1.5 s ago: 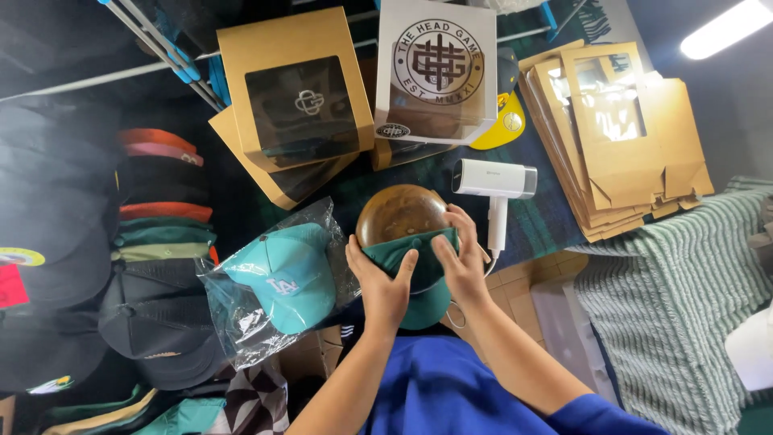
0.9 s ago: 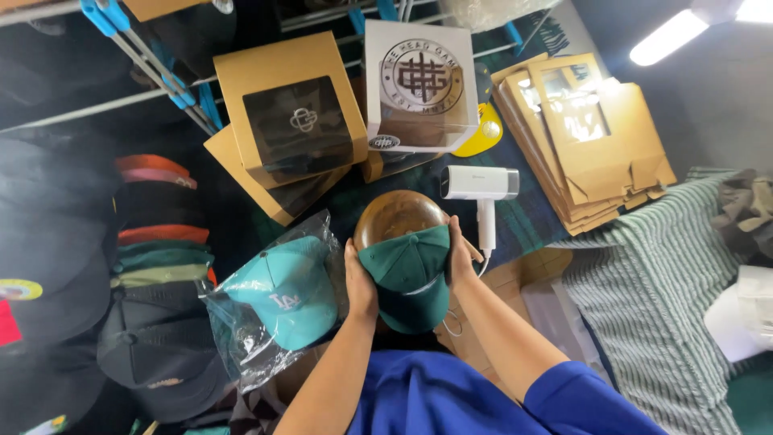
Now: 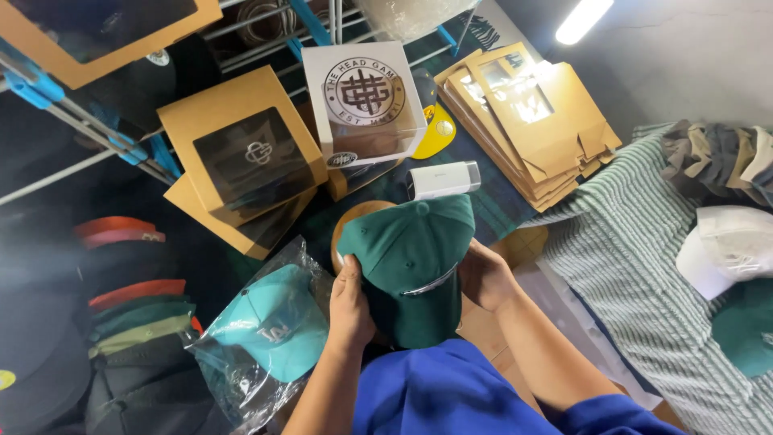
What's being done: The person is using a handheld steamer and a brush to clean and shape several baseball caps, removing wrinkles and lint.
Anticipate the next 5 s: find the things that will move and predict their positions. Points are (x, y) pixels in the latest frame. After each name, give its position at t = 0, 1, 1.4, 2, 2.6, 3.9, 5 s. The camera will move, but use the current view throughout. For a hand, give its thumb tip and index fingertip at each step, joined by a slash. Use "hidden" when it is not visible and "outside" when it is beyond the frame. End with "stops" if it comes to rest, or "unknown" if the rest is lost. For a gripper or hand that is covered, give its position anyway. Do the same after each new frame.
green Eagles cap: (411, 266) (421, 131) (412, 128) (403, 126) stops
left hand: (349, 251)/(378, 257) (439, 147)/(412, 144) (433, 145)/(405, 146) (505, 205)/(502, 199) (693, 340)/(688, 334) (756, 331)/(723, 295) (764, 326)/(740, 293)
right hand: (461, 268)/(448, 243) (455, 130)/(454, 115) (442, 140)/(448, 122) (572, 237)/(564, 232) (738, 396)/(733, 389) (745, 356)/(764, 359) outside

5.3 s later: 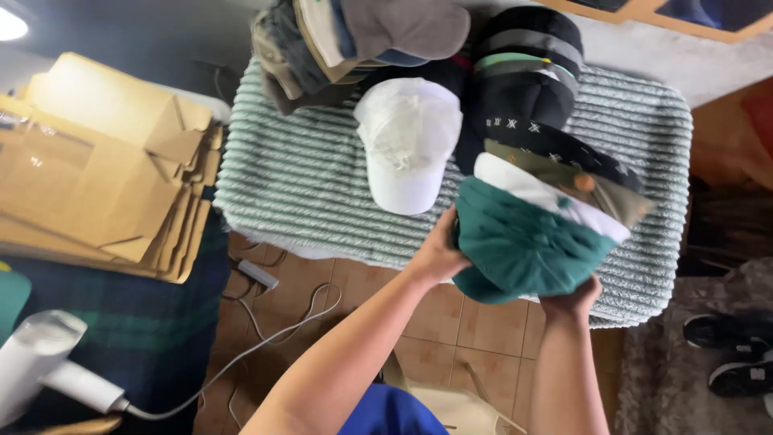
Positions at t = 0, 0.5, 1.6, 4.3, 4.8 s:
stack of caps: (543, 215) (228, 230) (76, 169) (60, 180) (60, 180)
left hand: (486, 265)/(476, 203) (208, 295)/(169, 255) (81, 237)/(74, 236) unknown
right hand: (548, 247)/(538, 239) (305, 231)/(302, 235) (157, 229)/(189, 214) outside outside

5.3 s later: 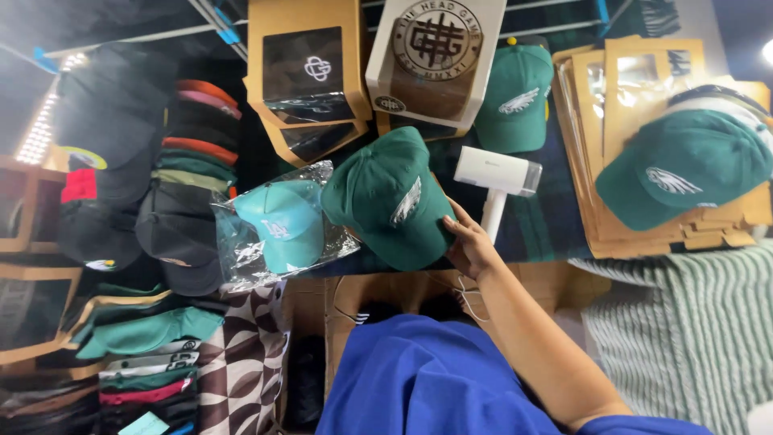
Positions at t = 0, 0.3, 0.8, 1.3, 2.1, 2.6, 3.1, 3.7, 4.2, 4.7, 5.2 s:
green Eagles cap: (389, 197) (390, 233) (375, 232) (373, 229) (392, 209) (384, 216) (370, 209) (384, 208) (386, 217) (390, 215) (403, 223)
wooden brush: (448, 209) (448, 209) (448, 209) (448, 209) (448, 209) (448, 209) (443, 204) (444, 165) (419, 159) (456, 193) (293, 186)
right hand: (441, 216)/(438, 192) (445, 217)/(431, 205) (431, 213)/(429, 202) (413, 224)/(444, 206) (434, 247)/(448, 237) (398, 269)/(415, 259) (465, 236)/(475, 219) (457, 208)/(460, 185) (449, 184)/(435, 161) (489, 225)/(485, 209) (349, 189)/(355, 188)

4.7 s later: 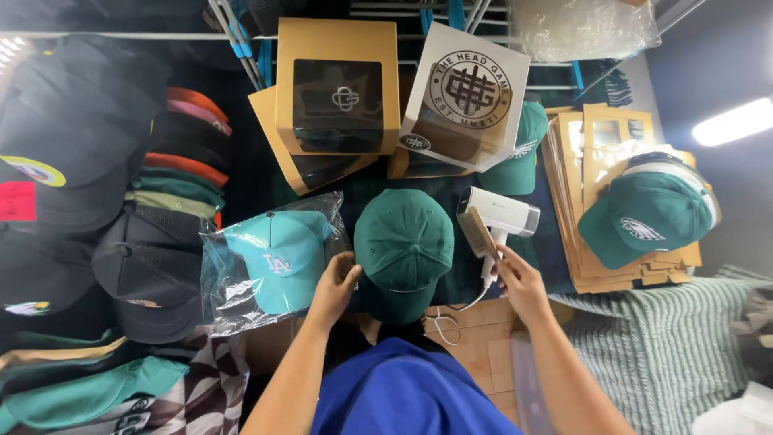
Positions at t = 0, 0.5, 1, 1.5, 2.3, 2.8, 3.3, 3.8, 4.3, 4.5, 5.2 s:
wooden brush: (479, 234) (337, 223) (383, 189) (462, 286) (452, 301) (444, 300) (351, 278) (375, 325) (497, 303) (407, 269) (335, 246)
left hand: (361, 266)/(353, 255) (371, 267)/(376, 277) (367, 275)/(369, 281) (363, 275)/(366, 283) (363, 277)/(367, 283) (365, 279)/(368, 285) (336, 260)/(365, 273) (327, 256)/(362, 280) (355, 277)/(360, 283) (367, 286)/(367, 285) (366, 286)/(371, 290)
right hand: (500, 265)/(494, 249) (383, 227)/(386, 225) (407, 188)/(402, 181) (469, 312)/(468, 296) (456, 336)/(460, 313) (445, 329)/(454, 309) (372, 305)/(366, 298) (400, 347)/(390, 339) (490, 338)/(490, 325) (433, 296)/(422, 293) (356, 243)/(362, 247)

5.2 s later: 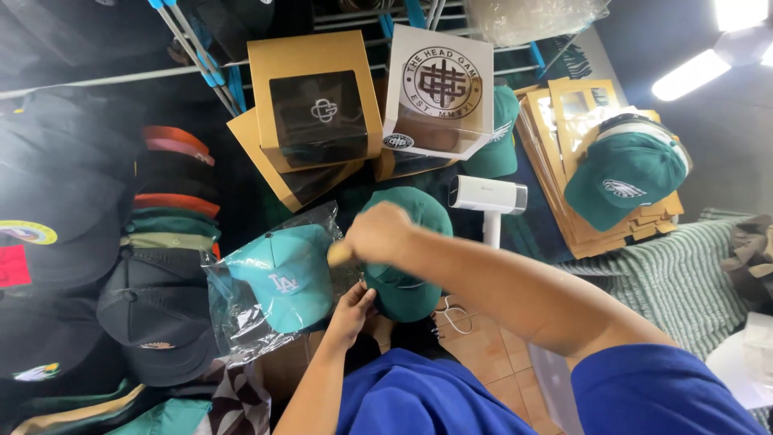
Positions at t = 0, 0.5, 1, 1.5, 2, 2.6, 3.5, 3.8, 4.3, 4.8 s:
wooden brush: (342, 253) (447, 298) (437, 297) (425, 257) (447, 262) (362, 277) (376, 222) (435, 184) (451, 214) (464, 222)
left hand: (376, 288)/(381, 291) (379, 286)/(382, 285) (378, 283)/(377, 277) (375, 284)/(377, 287) (376, 286)/(378, 289) (379, 300)/(380, 293) (378, 298)/(378, 295) (377, 298)/(379, 295) (402, 285)/(387, 282) (387, 281)/(372, 272)
right hand: (359, 247)/(365, 250) (457, 325)/(461, 299) (437, 319)/(448, 300) (431, 295)/(437, 273) (436, 275)/(448, 251) (402, 299)/(374, 289) (407, 243)/(407, 237) (449, 216)/(447, 189) (473, 242)/(467, 222) (480, 241)/(473, 229)

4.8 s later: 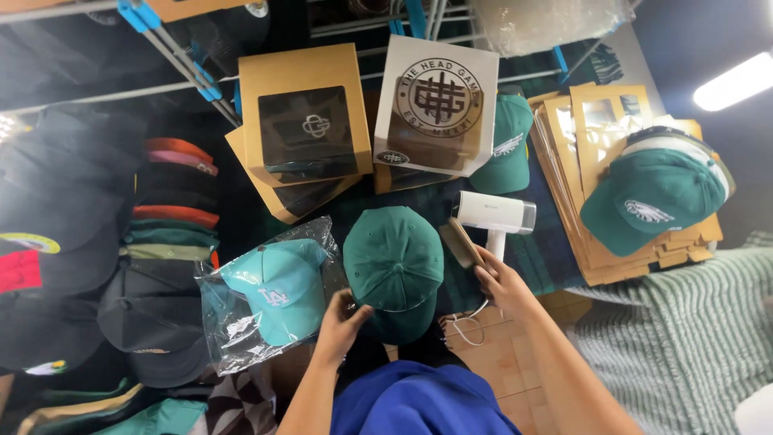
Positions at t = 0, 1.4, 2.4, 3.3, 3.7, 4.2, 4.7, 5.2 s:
green Eagles cap: (394, 271) (384, 272) (389, 278) (395, 274) (393, 277) (393, 282) (393, 281) (392, 288)
wooden brush: (463, 245) (353, 211) (395, 232) (373, 330) (340, 296) (457, 304) (359, 368) (342, 311)
left hand: (374, 305)/(361, 293) (330, 247)/(331, 221) (379, 261)/(380, 242) (395, 353)/(370, 337) (364, 320)/(343, 304) (453, 338)/(451, 319) (390, 391)/(380, 381) (366, 337)/(345, 320)
right hand: (478, 267)/(473, 253) (407, 219)/(393, 212) (432, 212)/(433, 187) (375, 226)/(370, 214) (373, 227)/(368, 215) (372, 227)/(366, 214) (375, 225)/(365, 214) (376, 248)/(363, 230)

